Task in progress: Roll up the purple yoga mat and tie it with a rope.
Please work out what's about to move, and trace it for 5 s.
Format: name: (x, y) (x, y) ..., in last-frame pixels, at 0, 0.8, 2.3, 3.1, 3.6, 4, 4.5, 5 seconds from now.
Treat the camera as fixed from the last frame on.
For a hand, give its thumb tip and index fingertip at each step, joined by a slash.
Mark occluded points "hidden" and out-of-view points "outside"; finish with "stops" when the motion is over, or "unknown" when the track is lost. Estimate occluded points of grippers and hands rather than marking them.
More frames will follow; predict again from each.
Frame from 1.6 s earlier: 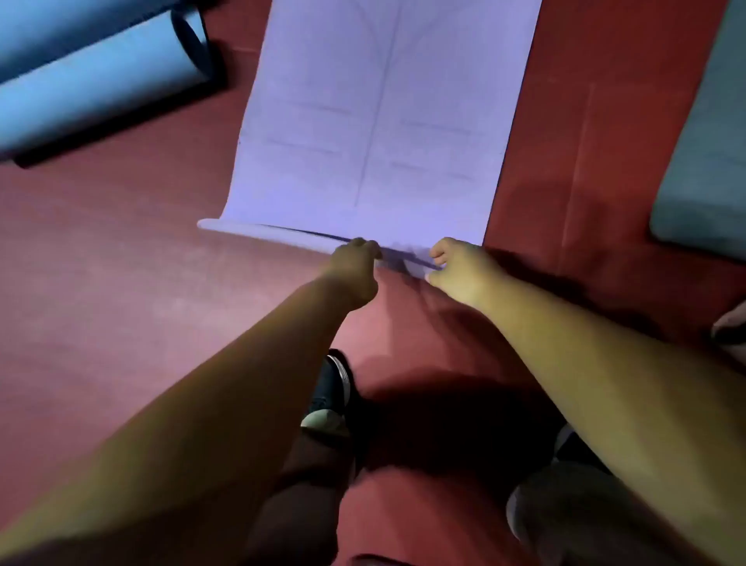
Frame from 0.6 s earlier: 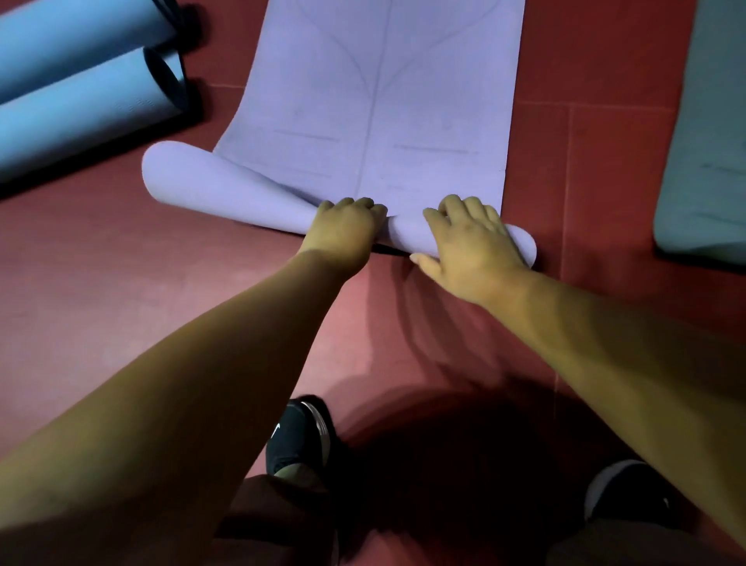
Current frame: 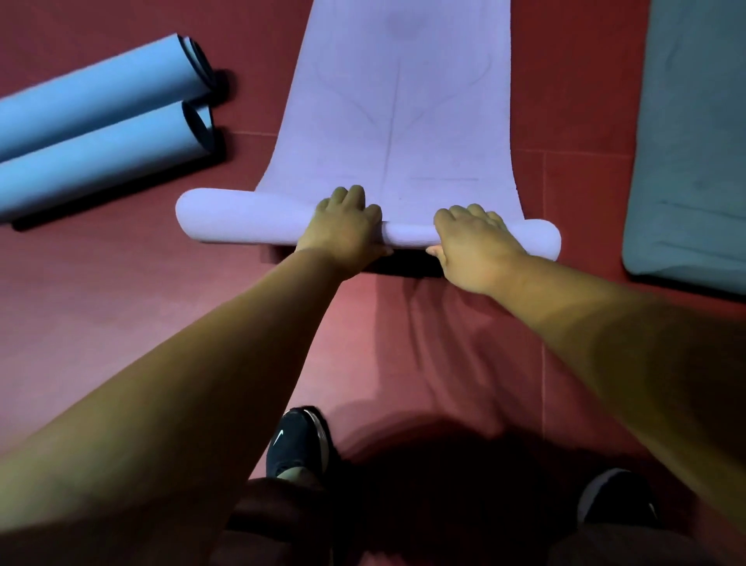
purple yoga mat: (394, 152) (451, 106) (430, 148) (445, 141) (442, 153) (438, 150) (442, 163) (445, 172)
left hand: (384, 249)/(366, 223) (400, 234)/(343, 191) (321, 270)/(314, 236) (373, 263)/(337, 213) (372, 285)/(340, 238) (376, 273)/(378, 216) (380, 288)/(362, 253) (379, 296)/(386, 247)
right hand: (433, 246)/(447, 232) (536, 257)/(595, 205) (493, 278)/(537, 217) (528, 252)/(526, 225) (487, 298)/(529, 239) (487, 277)/(521, 243) (505, 297)/(515, 248) (492, 303)/(495, 238)

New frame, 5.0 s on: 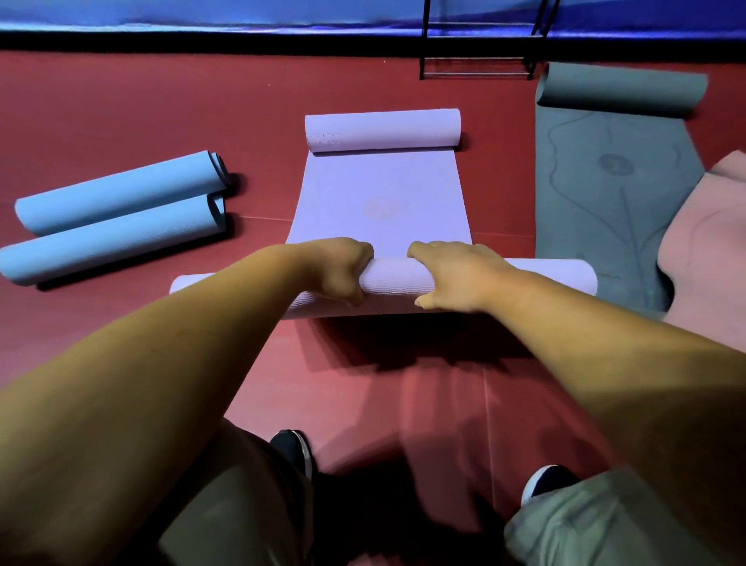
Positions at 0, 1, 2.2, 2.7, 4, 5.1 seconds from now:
left hand: (355, 300)/(359, 273) (366, 290)/(364, 260) (366, 283)/(371, 226) (363, 281)/(373, 250) (367, 280)/(368, 244) (367, 282)/(366, 240)
right hand: (419, 301)/(418, 266) (421, 300)/(422, 251) (421, 289)/(414, 252) (419, 294)/(414, 245) (420, 297)/(424, 253) (421, 292)/(426, 248)

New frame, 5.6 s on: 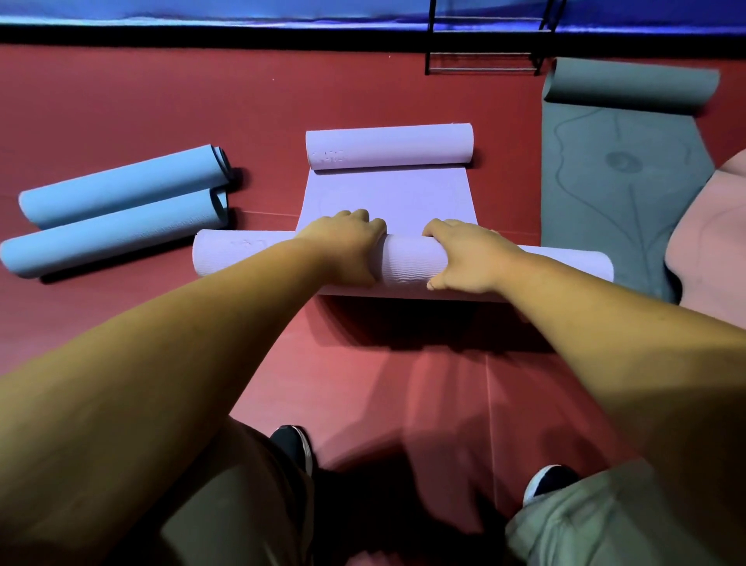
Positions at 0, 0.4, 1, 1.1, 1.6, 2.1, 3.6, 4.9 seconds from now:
purple yoga mat: (401, 233) (400, 237) (398, 242) (400, 243) (398, 241) (396, 243) (396, 253) (396, 255)
left hand: (370, 278)/(373, 240) (365, 270)/(368, 246) (363, 287)/(366, 255) (366, 286)/(366, 245) (365, 283)/(363, 243) (364, 284)/(365, 245) (353, 294)/(352, 263) (368, 300)/(365, 255)
right hand: (428, 290)/(426, 241) (428, 293)/(425, 226) (427, 300)/(424, 237) (425, 297)/(426, 247) (424, 293)/(424, 242) (421, 295)/(419, 241) (422, 309)/(421, 239) (423, 308)/(423, 242)

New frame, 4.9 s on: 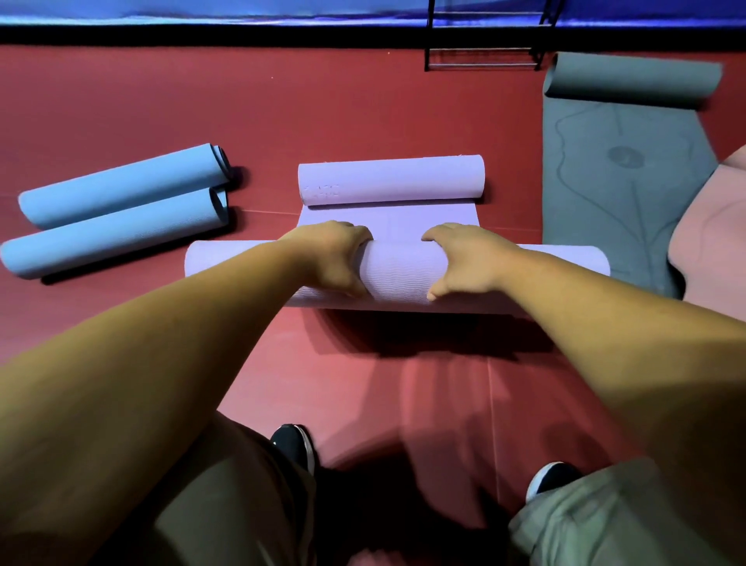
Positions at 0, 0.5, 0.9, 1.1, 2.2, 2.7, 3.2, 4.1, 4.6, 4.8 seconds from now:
purple yoga mat: (396, 252) (396, 259) (400, 265) (397, 265) (395, 262) (395, 266) (400, 265) stops
left hand: (368, 298)/(365, 252) (365, 305)/(364, 256) (360, 320)/(360, 263) (369, 312)/(360, 264) (358, 307)/(351, 257) (357, 317)/(353, 250) (363, 310)/(359, 245) (366, 310)/(368, 255) (368, 306)/(366, 245) (370, 303)/(371, 251)
right hand: (423, 305)/(423, 239) (428, 312)/(420, 239) (430, 314)/(423, 271) (431, 322)/(416, 246) (418, 309)/(423, 249) (419, 308)/(430, 255) (423, 311)/(426, 250) (431, 312)/(422, 259) (427, 307)/(434, 253) (429, 309)/(432, 251)

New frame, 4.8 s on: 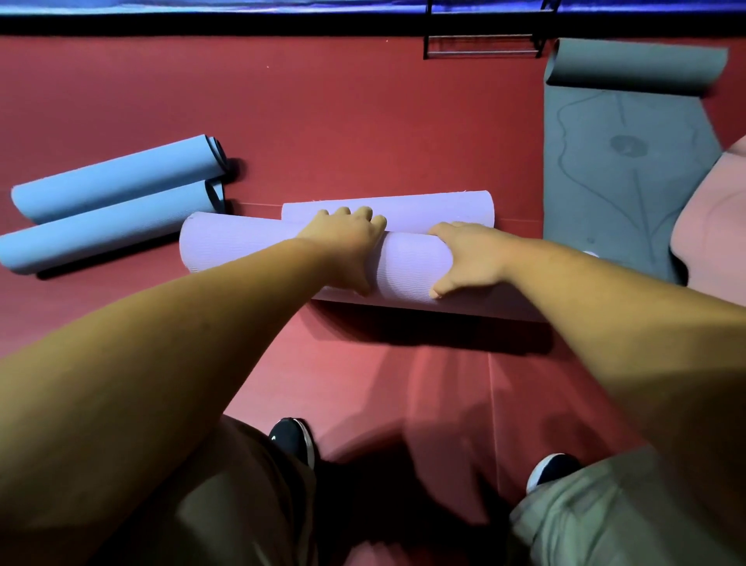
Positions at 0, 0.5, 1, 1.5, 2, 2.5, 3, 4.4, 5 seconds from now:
purple yoga mat: (403, 260) (402, 266) (398, 266) (399, 260) (401, 261) (397, 269) (397, 272) stops
left hand: (369, 295)/(370, 242) (372, 311)/(366, 242) (370, 298)/(361, 240) (376, 292)/(365, 228) (372, 299)/(368, 221) (372, 294)/(364, 235) (377, 304)/(362, 248) (373, 319)/(368, 239) (378, 300)/(369, 242)
right hand: (429, 300)/(432, 242) (430, 301)/(434, 244) (426, 301)/(430, 230) (423, 295)/(430, 220) (428, 295)/(439, 243) (417, 302)/(423, 236) (418, 311)/(424, 230) (416, 305)/(426, 250) (419, 305)/(425, 242)

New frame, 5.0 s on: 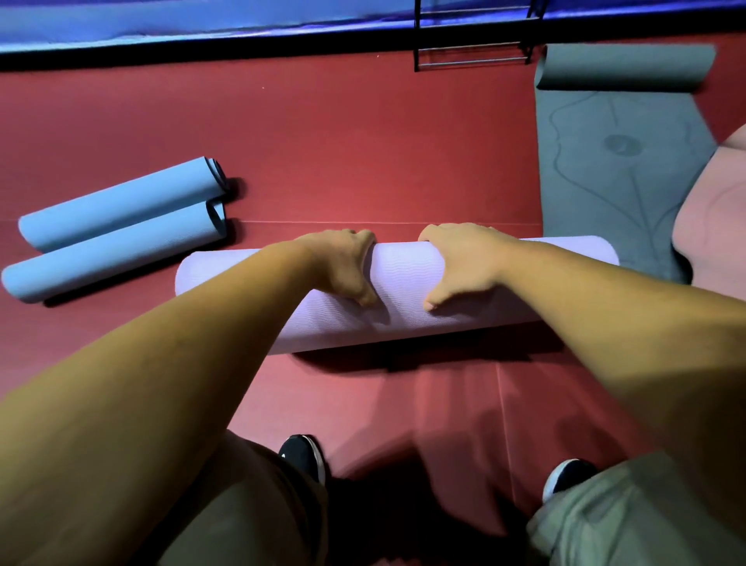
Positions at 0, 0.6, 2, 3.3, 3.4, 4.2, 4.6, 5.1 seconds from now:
purple yoga mat: (401, 289) (399, 291) (399, 299) (399, 307) (401, 306) (408, 310) (400, 309) (420, 300)
left hand: (381, 314)/(369, 256) (380, 313)/(361, 264) (374, 329)/(362, 254) (373, 317)/(361, 265) (381, 315)/(365, 262) (382, 327)/(372, 260) (375, 326)/(361, 253) (376, 281)/(357, 168)
right hand: (422, 316)/(424, 253) (422, 318)/(416, 243) (420, 319)/(421, 264) (418, 326)/(412, 256) (417, 319)/(414, 253) (425, 318)/(419, 266) (425, 334)/(419, 242) (443, 287)/(447, 168)

